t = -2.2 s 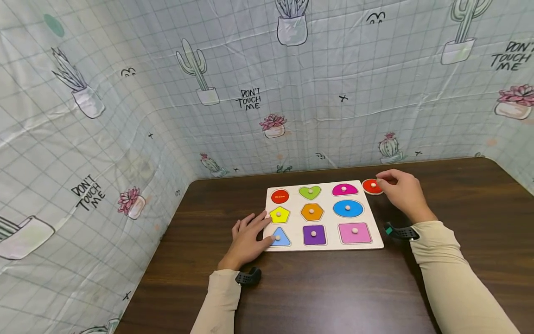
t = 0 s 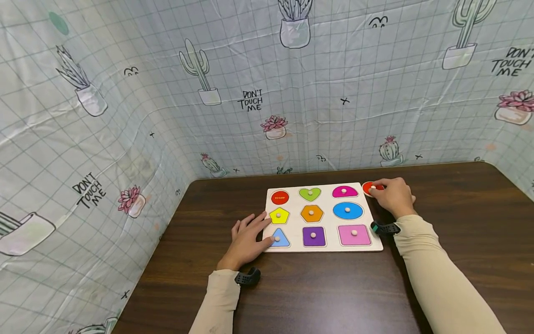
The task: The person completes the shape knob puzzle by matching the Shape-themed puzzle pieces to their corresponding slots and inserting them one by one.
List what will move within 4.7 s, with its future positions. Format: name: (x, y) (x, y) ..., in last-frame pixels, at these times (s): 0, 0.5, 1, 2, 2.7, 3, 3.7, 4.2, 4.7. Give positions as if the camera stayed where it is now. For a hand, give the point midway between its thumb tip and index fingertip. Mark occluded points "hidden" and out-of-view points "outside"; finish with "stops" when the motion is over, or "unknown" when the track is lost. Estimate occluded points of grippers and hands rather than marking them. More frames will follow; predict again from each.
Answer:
red circle knob puzzle piece: (373, 189) (374, 190) (376, 191) (379, 190) (380, 186) (375, 184) (366, 185) (359, 184) (352, 185)
right hand: (372, 186) (377, 187) (378, 188) (382, 187) (382, 183) (377, 181) (368, 181) (362, 180) (354, 181)

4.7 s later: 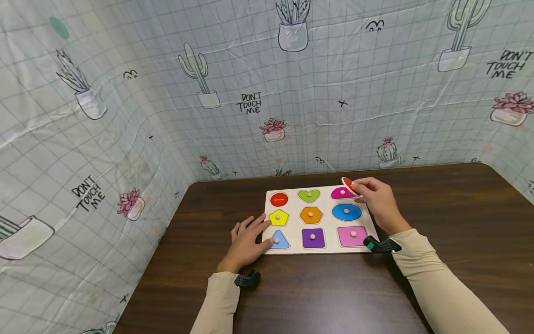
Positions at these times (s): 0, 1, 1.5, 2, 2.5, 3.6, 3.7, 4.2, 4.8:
red circle knob puzzle piece: (350, 186) (322, 183) (318, 181) (314, 182) (306, 183) (287, 188) (284, 190) (278, 196) (277, 197)
right hand: (352, 182) (325, 180) (320, 178) (317, 179) (310, 180) (290, 186) (288, 188) (281, 195) (280, 196)

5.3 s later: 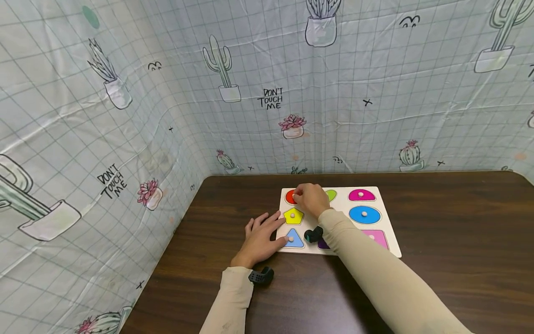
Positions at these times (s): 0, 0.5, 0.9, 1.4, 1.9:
right hand: (296, 195) (296, 195) (296, 195) (297, 195) (309, 183)

